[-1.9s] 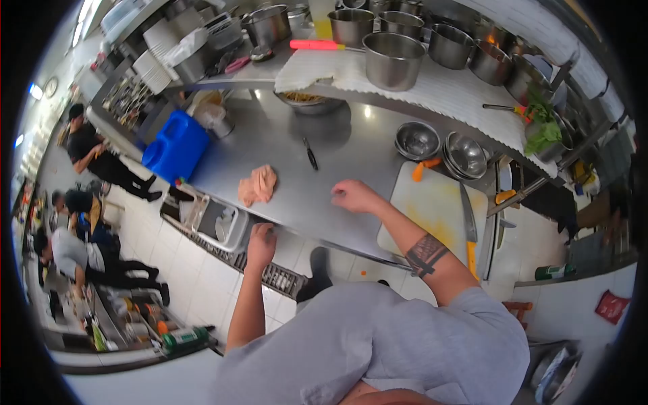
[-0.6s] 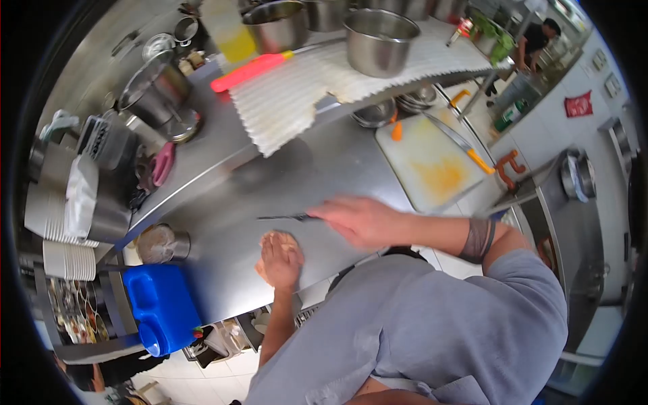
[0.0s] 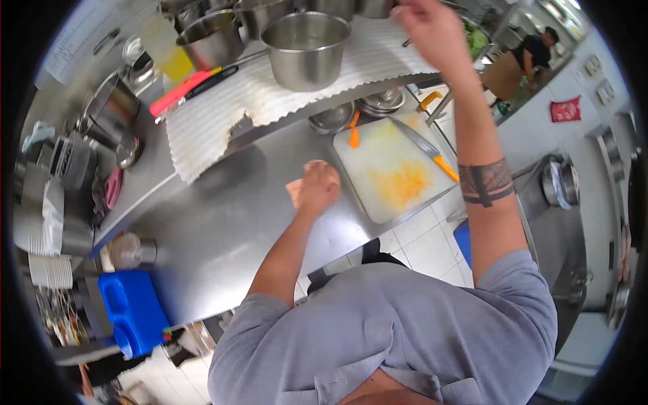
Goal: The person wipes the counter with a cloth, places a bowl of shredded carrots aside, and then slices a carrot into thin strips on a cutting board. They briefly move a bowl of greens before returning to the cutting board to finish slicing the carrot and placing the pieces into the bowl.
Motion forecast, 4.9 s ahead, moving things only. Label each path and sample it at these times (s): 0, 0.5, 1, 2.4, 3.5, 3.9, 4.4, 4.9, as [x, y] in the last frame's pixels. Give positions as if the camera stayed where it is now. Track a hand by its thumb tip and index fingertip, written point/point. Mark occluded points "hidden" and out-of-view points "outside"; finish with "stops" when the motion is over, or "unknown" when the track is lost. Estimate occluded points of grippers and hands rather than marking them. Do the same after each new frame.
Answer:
pink cloth: [309, 184] [291, 256] [291, 257] [286, 259] [285, 258] [285, 266] [282, 260] [285, 259]
white square dish: hidden hidden hidden [408, 252] [323, 151] [286, 111] stops
steel bowl of shredded carrots: outside outside outside outside outside outside outside [384, 193]
left hand: [330, 184]/[326, 166] [299, 252]/[286, 236] [294, 253]/[276, 239] [294, 252]/[277, 240] [296, 248]/[277, 236] [294, 259]/[274, 249] [294, 254]/[275, 242] [295, 251]/[277, 239]
right hand: [402, 18]/[397, 10] [414, 230]/[412, 233] [404, 181]/[399, 180] [425, 251]/[427, 256] [379, 159]/[378, 157] outside outside [403, 203]/[401, 190]

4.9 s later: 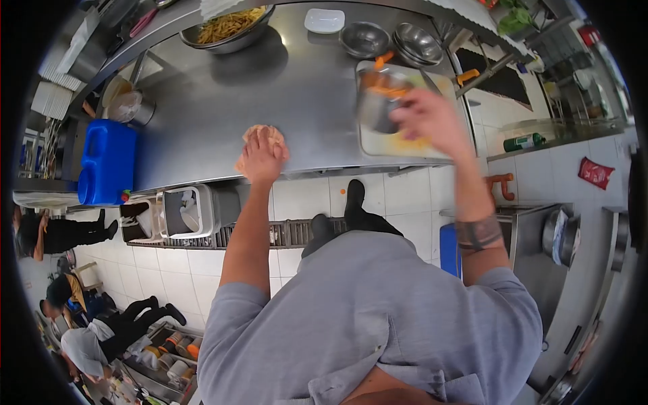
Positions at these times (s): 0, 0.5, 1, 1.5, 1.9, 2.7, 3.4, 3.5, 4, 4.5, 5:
steel bowl of shredded carrots: [383, 102] [324, 111] stops
yellow-handled chef's knife: [429, 83] [429, 83] [448, 106] [453, 119] [440, 129] [436, 139] [419, 135] [418, 134] [440, 130] stops
peeled carrot piece: [380, 64] [380, 64] [383, 70] [389, 121] [385, 120] [387, 128] [387, 126] [387, 125] [380, 128] stops
small carrot end scrap: hidden hidden hidden hidden hidden hidden [410, 122] [410, 122] [364, 133] [294, 154] [207, 187]
left hand: [276, 143]/[265, 124] [275, 141]/[267, 124] [391, 67]/[392, 59] [391, 113]/[391, 109] [400, 130]/[403, 124] [398, 134]/[405, 129] [399, 132]/[405, 126] [401, 131]/[406, 126] [404, 122]/[403, 120] [409, 117]/[408, 113] [219, 190]/[199, 187]
right hand: [396, 108]/[400, 100] [364, 166]/[361, 157] [454, 134]/[459, 120] [463, 140]/[462, 136] [451, 149]/[452, 145] [455, 168]/[453, 162] [439, 158]/[435, 154] [437, 156]/[433, 151] [450, 152]/[452, 149] stops

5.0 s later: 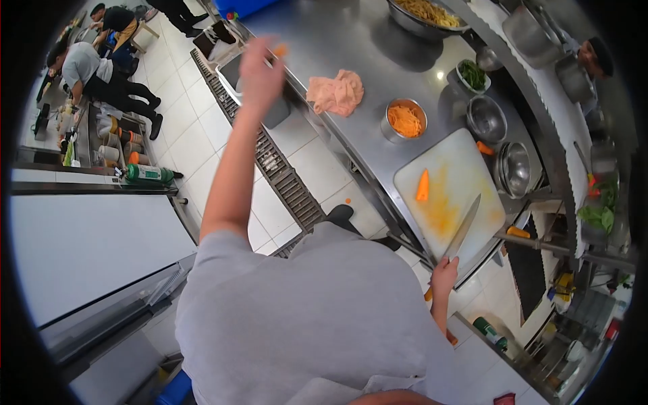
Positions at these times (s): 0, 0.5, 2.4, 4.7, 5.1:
white square dish: [473, 76] hidden [467, 68] [77, 143] [77, 143]
yellow-handled chef's knife: [459, 237] [443, 227] hidden hidden [464, 212]
left hand: [283, 62]/[276, 45] [417, 187]/[429, 188] [236, 197]/[238, 197] [144, 214]/[147, 215] [148, 216]/[150, 216]
right hand: [445, 255]/[450, 257] [443, 255]/[446, 257] [452, 74]/[450, 75] [185, 110]/[189, 111] [183, 117]/[185, 120]

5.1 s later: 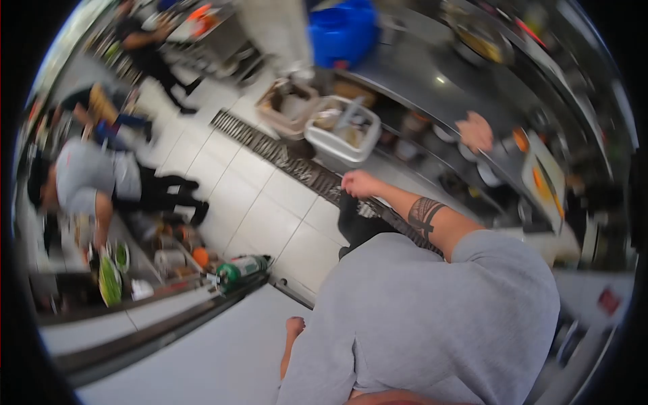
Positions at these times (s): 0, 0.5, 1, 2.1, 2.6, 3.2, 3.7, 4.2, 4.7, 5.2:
yellow-handled chef's knife: [547, 180] [547, 180] [546, 183] [541, 199] [538, 197] [539, 199] [534, 192] [530, 191] [537, 194] [529, 190]
left hand: [304, 313]/[305, 312] [365, 222]/[361, 220] [538, 190]/[541, 185] [537, 179]/[543, 178] stops
right hand: [344, 185]/[344, 188] [495, 240]/[494, 240] [556, 195]/[562, 187] [558, 217]/[557, 213] [555, 213]/[555, 212] [556, 217]/[555, 215] [551, 212]/[550, 209] [547, 212]/[546, 208] [555, 213]/[554, 210] [545, 207]/[545, 205]

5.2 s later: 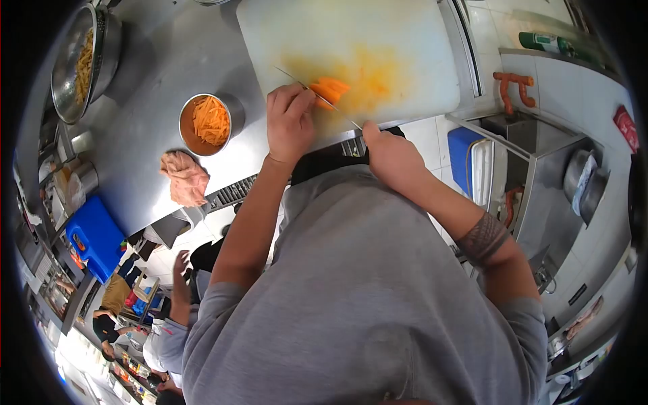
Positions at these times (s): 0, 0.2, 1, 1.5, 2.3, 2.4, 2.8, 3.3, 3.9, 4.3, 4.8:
yellow-handled chef's knife: [334, 107] [342, 110] [344, 113] [331, 106] [333, 106] [338, 110] [330, 107] [342, 115] [339, 111] [328, 105] [391, 71]
left hand: [308, 99]/[312, 92] [306, 99]/[310, 92] [301, 100]/[307, 93] [301, 99]/[306, 93] [297, 97]/[301, 91] [296, 98]/[301, 92] [296, 98]/[300, 90] [292, 95]/[295, 90] [289, 97]/[294, 91] [288, 99]/[294, 88] [291, 105]/[296, 93]
right hand: [376, 145]/[376, 136] [383, 148]/[386, 141] [380, 150]/[390, 146] [371, 145]/[372, 135] [379, 151]/[375, 137] [385, 156]/[382, 143] [368, 143]/[372, 136] [391, 158]/[388, 146] [386, 150]/[384, 138] [362, 134]/[370, 128] [405, 109]/[414, 105]

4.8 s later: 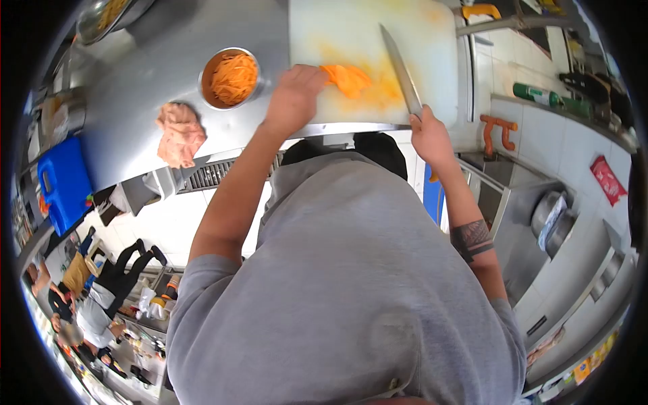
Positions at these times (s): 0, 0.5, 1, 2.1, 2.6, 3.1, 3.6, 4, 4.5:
yellow-handled chef's knife: [405, 82] [412, 78] [407, 60] [402, 49] [402, 49] [402, 49] [399, 49] [400, 63] [381, 84]
left hand: [317, 85]/[325, 75] [210, 161]/[207, 152] [221, 142]/[212, 128] [321, 81]/[320, 71] [365, 93]/[361, 63] [364, 89]/[367, 67] [365, 86]/[370, 67] [362, 92]/[364, 66] [347, 88]/[351, 80]
right hand: [412, 115]/[419, 115] [412, 111]/[417, 105] [415, 86]/[426, 86] [347, 72]/[347, 67] [394, 102]/[395, 99] [378, 83]/[377, 81] [410, 74]/[410, 59] [416, 102]/[423, 83] [403, 124]/[410, 119]

